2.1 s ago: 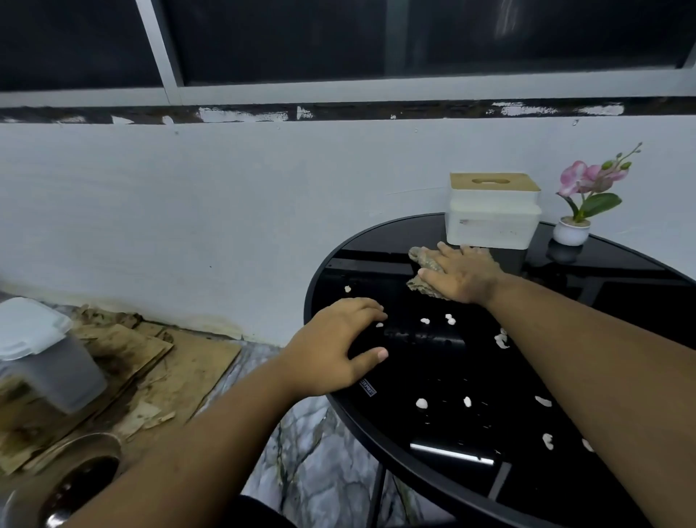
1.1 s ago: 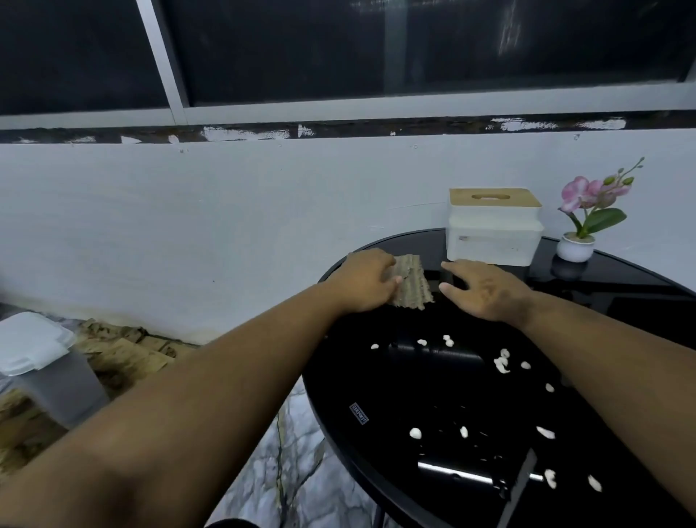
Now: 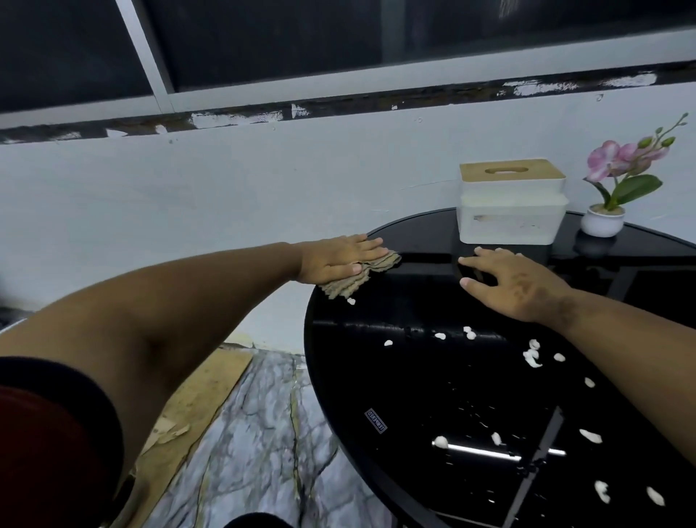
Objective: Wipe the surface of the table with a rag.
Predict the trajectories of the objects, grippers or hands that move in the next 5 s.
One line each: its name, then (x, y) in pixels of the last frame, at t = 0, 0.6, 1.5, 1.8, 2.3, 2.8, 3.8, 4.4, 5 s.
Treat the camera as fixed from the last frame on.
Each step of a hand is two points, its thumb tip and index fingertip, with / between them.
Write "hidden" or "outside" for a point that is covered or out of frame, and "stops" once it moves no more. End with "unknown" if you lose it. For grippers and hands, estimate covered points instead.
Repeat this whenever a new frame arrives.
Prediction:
beige woven rag: (355, 272) (378, 325) (360, 327) (388, 355) (362, 324) (374, 338) (446, 344) (369, 357) (376, 393)
white crumbs: (511, 386) (511, 386) (511, 386) (516, 383) (506, 381) (506, 381) (529, 394) (524, 401) (528, 404)
left hand: (363, 266)/(384, 248) (394, 325)/(418, 294) (383, 340)/(414, 308) (424, 368)/(451, 322) (382, 329)/(408, 298) (411, 344)/(435, 311) (474, 366)/(519, 343) (414, 359)/(433, 318) (433, 384)/(433, 330)
right hand: (462, 280)/(458, 257) (472, 274)/(470, 257) (551, 306)/(539, 280) (564, 302)/(555, 275) (619, 353)/(599, 317) (617, 356)/(599, 318) (637, 383)/(612, 336) (680, 419)/(654, 363) (681, 421)/(653, 363)

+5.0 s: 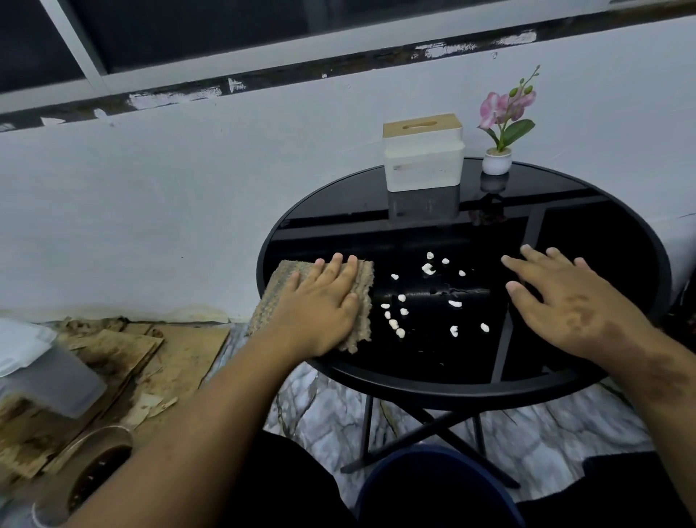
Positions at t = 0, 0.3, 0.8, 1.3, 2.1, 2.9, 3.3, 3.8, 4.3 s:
beige woven rag: (313, 304) (325, 256) (413, 265) (380, 219) (459, 232) (514, 217) (474, 218) (570, 232) (517, 299)
white crumbs: (424, 296) (426, 295) (428, 309) (432, 313) (432, 313) (432, 313) (432, 313) (432, 313) (423, 313)
left hand: (354, 290)/(354, 253) (358, 249)/(364, 223) (430, 281)/(465, 260) (408, 219)/(417, 198) (504, 222)/(492, 199) (513, 202)/(493, 184) (388, 257)/(387, 227) (386, 260)/(387, 235) (385, 260)/(387, 235)
right hand: (510, 283)/(503, 253) (510, 281)/(502, 252) (511, 282)/(503, 250) (528, 277)/(523, 248) (571, 267)/(577, 239) (571, 254)/(583, 224) (444, 204)/(463, 192) (544, 219)/(525, 201) (463, 289)/(443, 258)

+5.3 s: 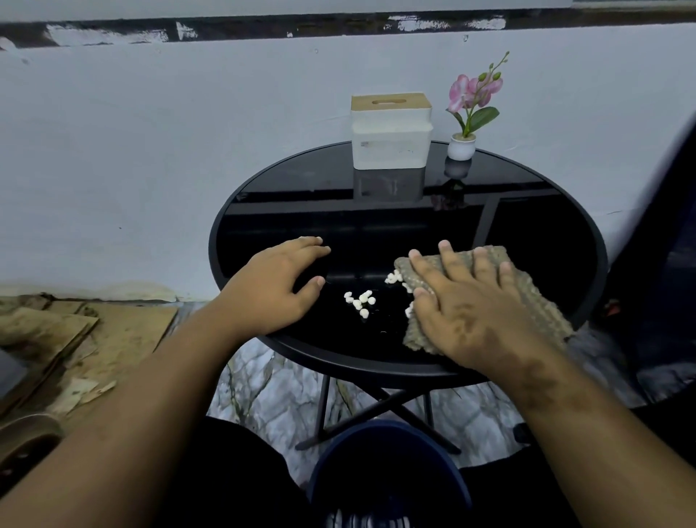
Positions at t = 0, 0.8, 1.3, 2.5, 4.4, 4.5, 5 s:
beige woven rag: (478, 300) (430, 214) (370, 261) (465, 304) (437, 309) (474, 283) (462, 296)
white crumbs: (382, 295) (382, 295) (381, 304) (376, 310) hidden hidden hidden
left hand: (320, 279)/(328, 249) (301, 277)/(311, 243) (276, 271)/(290, 243) (306, 286)/(322, 250) (321, 284)/(319, 246) (335, 287)/(336, 245) (348, 296)/(349, 255)
right hand: (420, 286)/(416, 243) (402, 212)/(382, 194) (356, 281)/(313, 274) (398, 297)/(390, 253) (407, 348)/(364, 307) (438, 298)/(408, 265) (398, 294)/(399, 250)

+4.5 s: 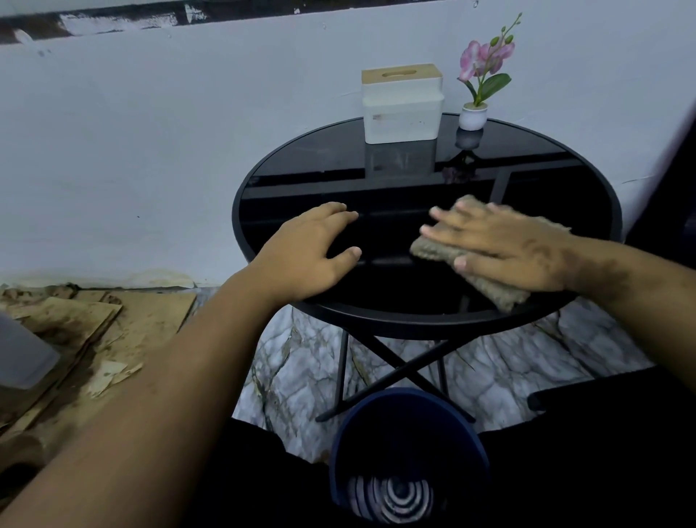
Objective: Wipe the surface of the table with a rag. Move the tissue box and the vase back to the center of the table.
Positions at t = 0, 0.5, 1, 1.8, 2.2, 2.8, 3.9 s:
beige woven rag: (487, 250) (476, 264) (463, 301) (534, 249) (513, 269) stops
white tissue box with wooden lid: (402, 104) (402, 104) (402, 104) (402, 104) (402, 104) (404, 98) (367, 107)
left hand: (356, 249)/(354, 212) (369, 258)/(367, 221) (370, 257)/(367, 219) (397, 256)/(384, 218) (379, 192)/(368, 159) (390, 111)/(370, 73) (350, 118)/(331, 65)
right hand: (456, 255)/(425, 226) (417, 253)/(416, 213) (417, 289)/(424, 236) (488, 225)/(500, 190) (482, 176)/(513, 116) (421, 114)/(440, 57) (381, 121)/(418, 61)

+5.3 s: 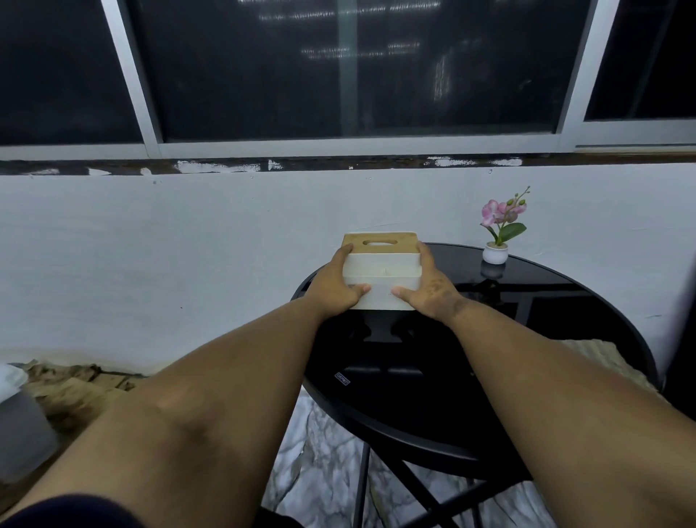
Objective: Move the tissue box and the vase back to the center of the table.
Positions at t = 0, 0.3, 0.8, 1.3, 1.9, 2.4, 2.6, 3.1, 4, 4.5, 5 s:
small white vase with pink orchid: (497, 243) (497, 243) (497, 243) (497, 243) (474, 248) (457, 276) stops
left hand: (368, 285)/(349, 245) (374, 281)/(349, 246) (424, 258)/(410, 226) (428, 261)/(415, 243) stops
right hand: (393, 290)/(421, 242) (400, 285)/(423, 240) (510, 277)/(507, 252) (487, 260)/(482, 243) (475, 269)/(465, 250) (457, 299)/(443, 278) (452, 300)/(440, 278) (453, 289)/(439, 279) (446, 293)/(439, 277) (450, 291)/(442, 276) (452, 293)/(445, 279)

